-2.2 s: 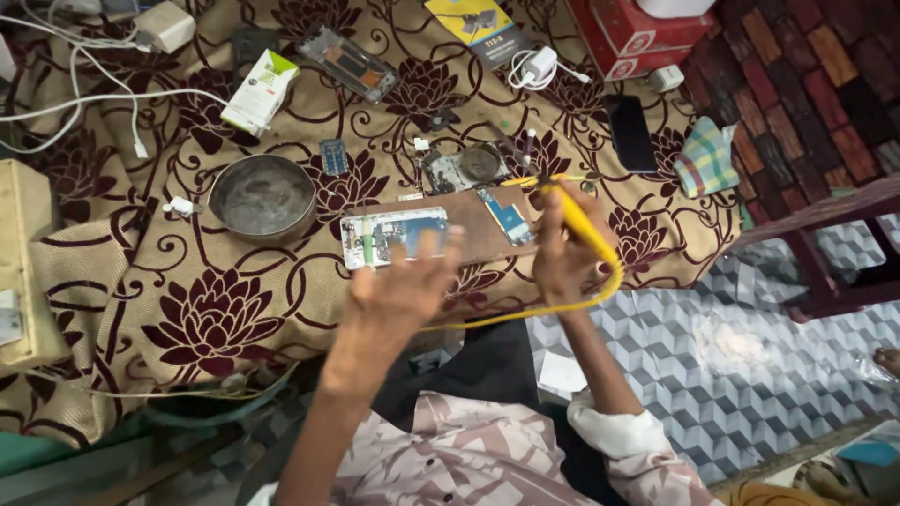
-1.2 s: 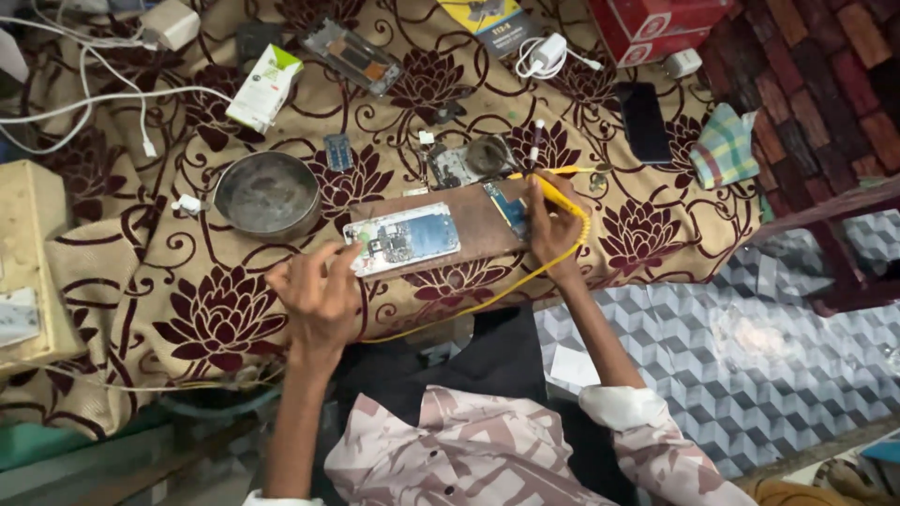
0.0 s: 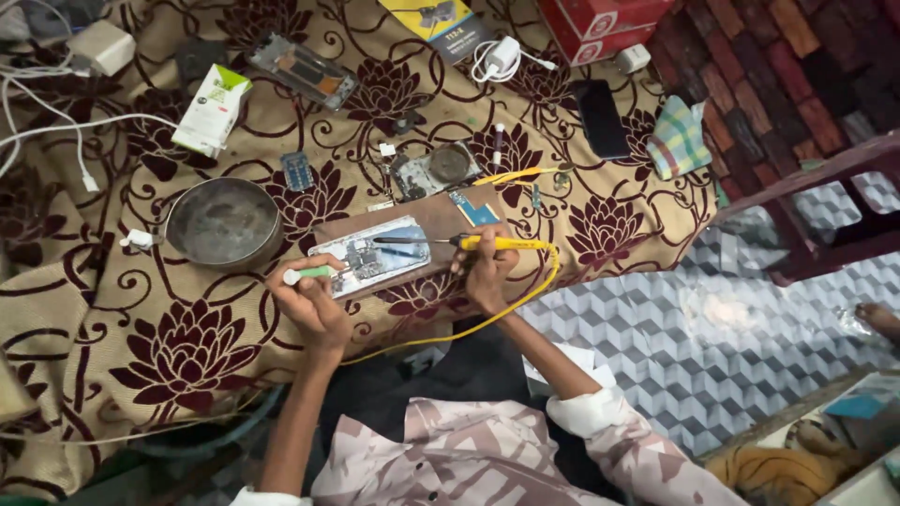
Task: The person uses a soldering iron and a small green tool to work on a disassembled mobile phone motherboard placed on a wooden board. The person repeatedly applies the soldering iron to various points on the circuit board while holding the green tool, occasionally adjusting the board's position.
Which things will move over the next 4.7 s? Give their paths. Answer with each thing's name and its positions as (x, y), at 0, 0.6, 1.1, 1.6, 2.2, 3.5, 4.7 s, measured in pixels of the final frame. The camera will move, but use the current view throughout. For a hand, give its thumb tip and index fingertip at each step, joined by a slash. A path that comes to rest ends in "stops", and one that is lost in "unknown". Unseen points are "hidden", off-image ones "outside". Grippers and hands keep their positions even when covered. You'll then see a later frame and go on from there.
yellow soldering iron: (475, 243) (472, 244) (463, 230) (426, 200) (418, 207) (421, 222) (469, 235)
left hand: (306, 275)/(307, 263) (330, 287)/(324, 273) (324, 286)/(322, 270) stops
right hand: (491, 231)/(477, 233) (479, 234)/(470, 238) (467, 218)/(466, 234) (395, 198)/(405, 207) (391, 205)/(404, 216) (398, 219)/(411, 226) (477, 224)/(465, 231)

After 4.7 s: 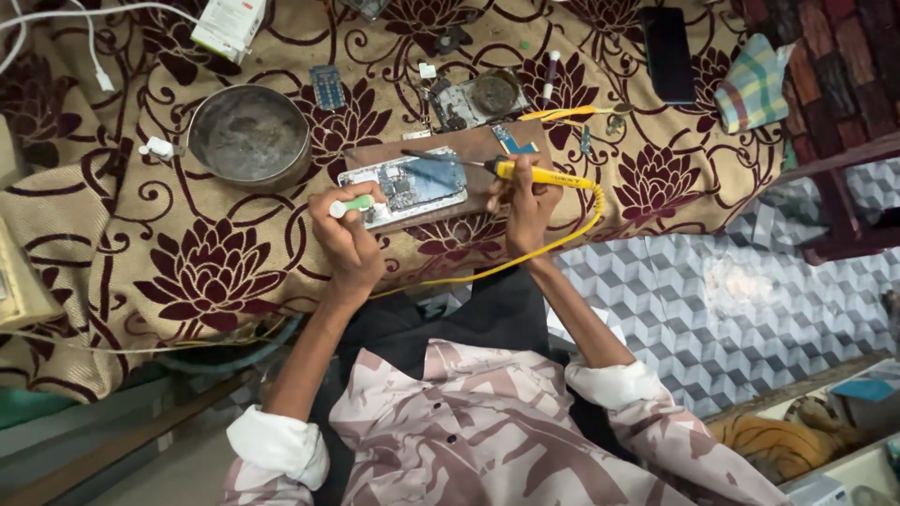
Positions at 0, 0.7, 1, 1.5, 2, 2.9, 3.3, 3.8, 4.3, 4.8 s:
yellow soldering iron: (512, 171) (508, 200) (503, 194) stops
right hand: (524, 159)/(507, 167) (519, 191)/(508, 188) (518, 186)/(509, 187) stops

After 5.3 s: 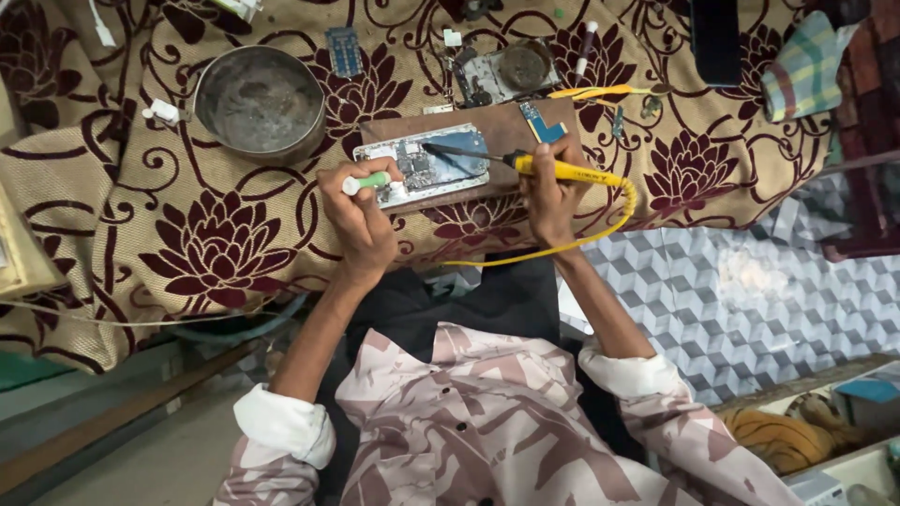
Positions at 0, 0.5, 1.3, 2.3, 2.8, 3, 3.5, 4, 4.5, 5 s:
yellow soldering iron: (529, 164) (513, 84) (481, 90) (483, 91) (508, 83) (504, 93) (516, 107) (525, 128) (536, 139) (544, 173)
small green screwdriver: (373, 180) (378, 179) (358, 172) (408, 295) (453, 405) (326, 182) (360, 153) (352, 153) stops
left hand: (366, 190)/(366, 173) (374, 187)/(374, 172) (341, 175)/(348, 161) (347, 310)/(366, 290) (360, 320)/(380, 315) (294, 182)/(303, 182) (366, 157)/(372, 144) (355, 163)/(346, 122) stops
right hand: (543, 145)/(543, 166) (491, 85)/(515, 98) (452, 80)/(475, 87) (456, 91)/(473, 95) (473, 83)/(492, 83) (480, 85)/(505, 98) (490, 99)/(506, 119) (495, 127)/(501, 147) (547, 112)/(543, 142) (568, 160)/(547, 164)

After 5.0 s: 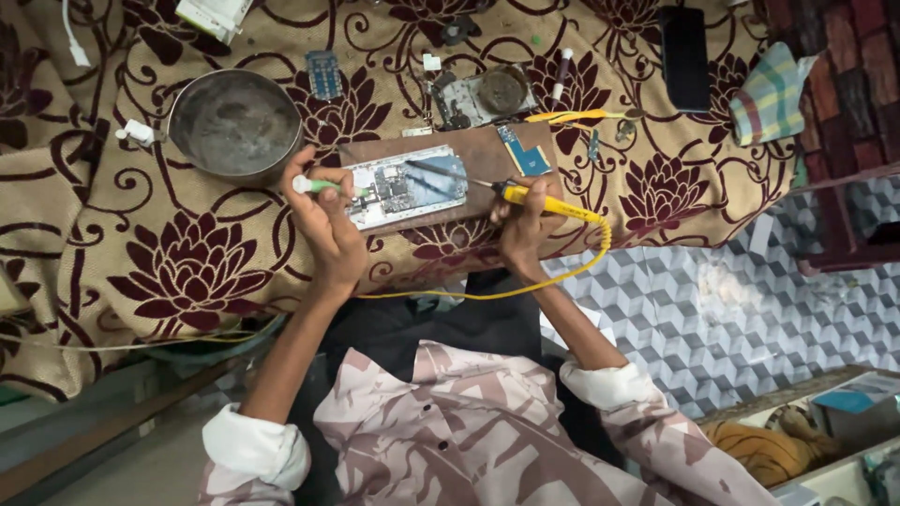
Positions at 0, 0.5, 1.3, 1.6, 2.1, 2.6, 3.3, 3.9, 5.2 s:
yellow soldering iron: (520, 195) (510, 201) (505, 190) (500, 151) (472, 111) (462, 149) (480, 145) (501, 160) (584, 138)
right hand: (543, 183)/(524, 187) (527, 189)/(515, 191) (520, 168)/(516, 191) (483, 151)/(479, 144) (445, 103)/(448, 111) (437, 129)/(455, 162) (453, 126)/(464, 159) (503, 134)/(497, 161) (576, 107)/(563, 126)

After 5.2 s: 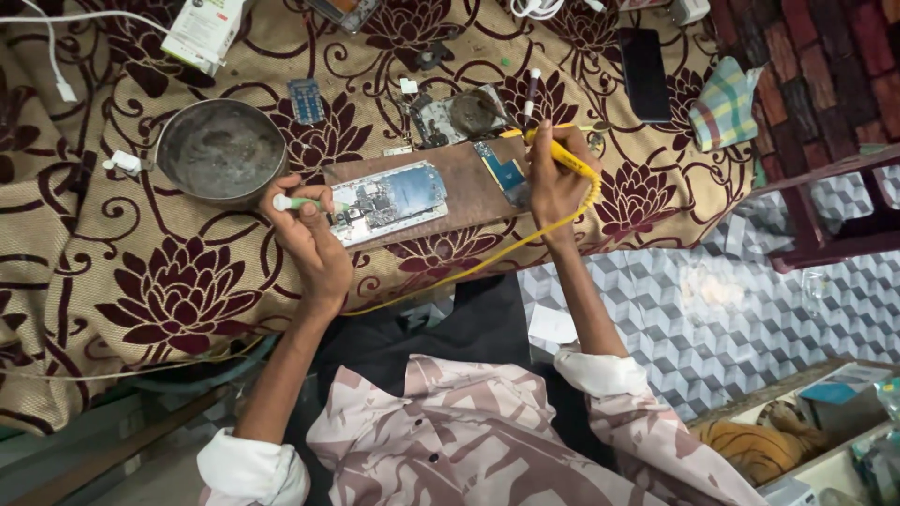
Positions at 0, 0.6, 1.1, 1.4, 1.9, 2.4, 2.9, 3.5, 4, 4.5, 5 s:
yellow soldering iron: (555, 150) (548, 156) (535, 153) (533, 154) (557, 154) (539, 150) (540, 147) (540, 156) (510, 186) (497, 198) (488, 202)
right hand: (545, 122)/(535, 140) (534, 131)/(525, 146) (520, 125)/(518, 140) (518, 124)/(515, 140) (547, 129)/(545, 150) (528, 127)/(528, 149) (528, 124)/(526, 143) (526, 129)/(526, 148) (498, 190)/(512, 170) (515, 182)/(499, 193) (504, 187)/(496, 199)

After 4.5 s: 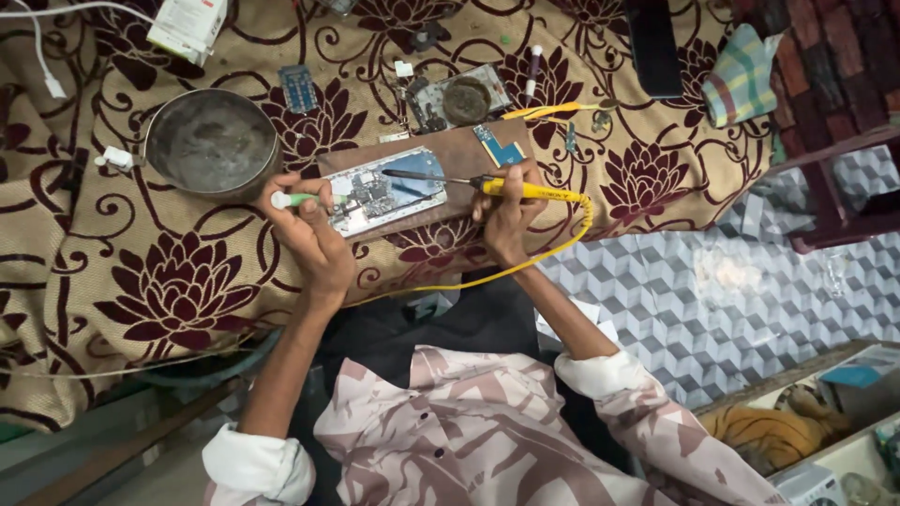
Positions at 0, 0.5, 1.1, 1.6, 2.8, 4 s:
yellow soldering iron: (498, 187) (490, 191) (492, 192) (490, 190) (434, 146) (439, 132)
right hand: (517, 170)/(501, 182) (505, 176)/(498, 188) (503, 177)/(497, 190) (500, 174)/(497, 189) (405, 133)/(429, 158) (407, 117)/(414, 126)

